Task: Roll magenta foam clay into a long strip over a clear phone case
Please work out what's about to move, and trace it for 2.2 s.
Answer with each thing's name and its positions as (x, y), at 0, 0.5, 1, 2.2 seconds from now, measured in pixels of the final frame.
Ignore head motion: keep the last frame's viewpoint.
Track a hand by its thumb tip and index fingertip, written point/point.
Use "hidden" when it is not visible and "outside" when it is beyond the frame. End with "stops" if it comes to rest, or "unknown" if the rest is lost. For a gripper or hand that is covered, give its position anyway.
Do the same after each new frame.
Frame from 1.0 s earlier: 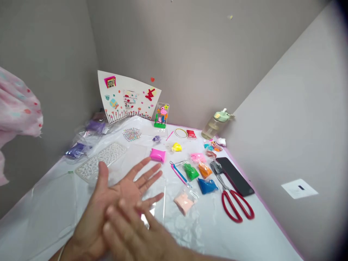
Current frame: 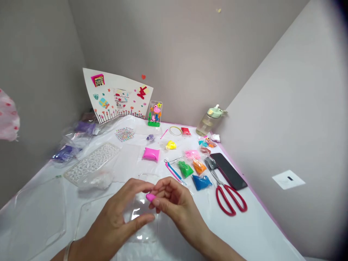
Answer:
left hand: (148, 208)/(153, 187) (145, 204)/(151, 194) stops

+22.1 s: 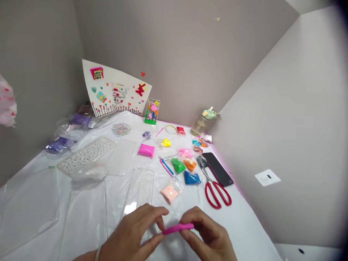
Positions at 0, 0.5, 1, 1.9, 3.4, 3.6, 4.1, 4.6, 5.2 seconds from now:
magenta foam clay piece: (178, 228) (161, 190) (154, 192) (156, 194) (156, 184) stops
left hand: (160, 236)/(171, 216) (147, 190)/(148, 186) (144, 188)/(143, 184) (149, 193)/(149, 195) (142, 186)/(141, 182) (140, 185)/(141, 183) (137, 182)/(139, 181) (139, 182)/(139, 181) (141, 185)/(140, 181)
right hand: (182, 227)/(180, 229) (168, 191)/(167, 190) (164, 193)/(164, 192) (162, 196)/(161, 196) (171, 188)/(170, 187) (173, 186)/(171, 187) (173, 187)/(171, 186) (176, 184)/(172, 187) (177, 183)/(174, 187)

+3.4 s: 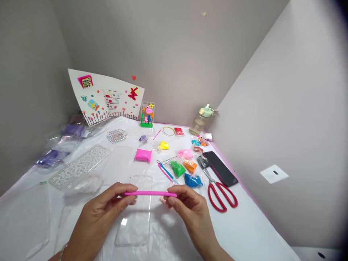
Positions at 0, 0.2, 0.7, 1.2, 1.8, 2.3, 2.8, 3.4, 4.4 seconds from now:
left hand: (136, 196)/(135, 191) (133, 196)/(135, 193) (130, 193)/(134, 190) (132, 193)/(133, 191) (135, 196)/(135, 190) (132, 191)/(132, 187) (131, 191)/(132, 194) (133, 192)/(134, 190) (139, 198)/(138, 193)
right hand: (167, 197)/(166, 194) (169, 194)/(167, 195) (169, 195)/(168, 193) (172, 192)/(169, 195) (173, 190)/(171, 194) (173, 190)/(171, 196) (172, 192)/(171, 195) stops

